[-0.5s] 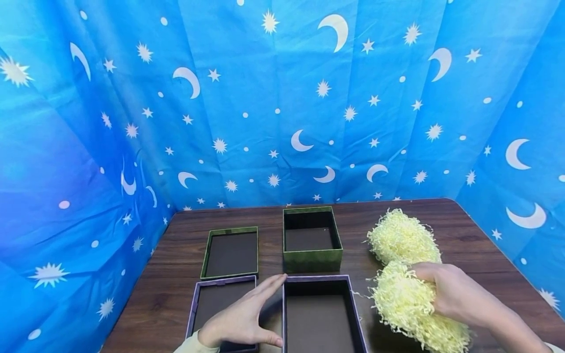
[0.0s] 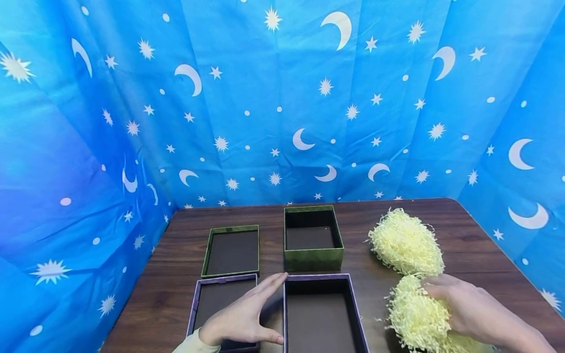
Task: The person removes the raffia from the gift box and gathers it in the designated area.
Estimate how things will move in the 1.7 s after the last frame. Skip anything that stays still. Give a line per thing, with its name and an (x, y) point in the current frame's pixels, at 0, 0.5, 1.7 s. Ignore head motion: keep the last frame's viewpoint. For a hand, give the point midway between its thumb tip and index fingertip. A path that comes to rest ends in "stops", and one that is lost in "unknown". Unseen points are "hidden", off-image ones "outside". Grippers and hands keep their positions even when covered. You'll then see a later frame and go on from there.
right hand: (443, 307) (445, 316) (443, 323)

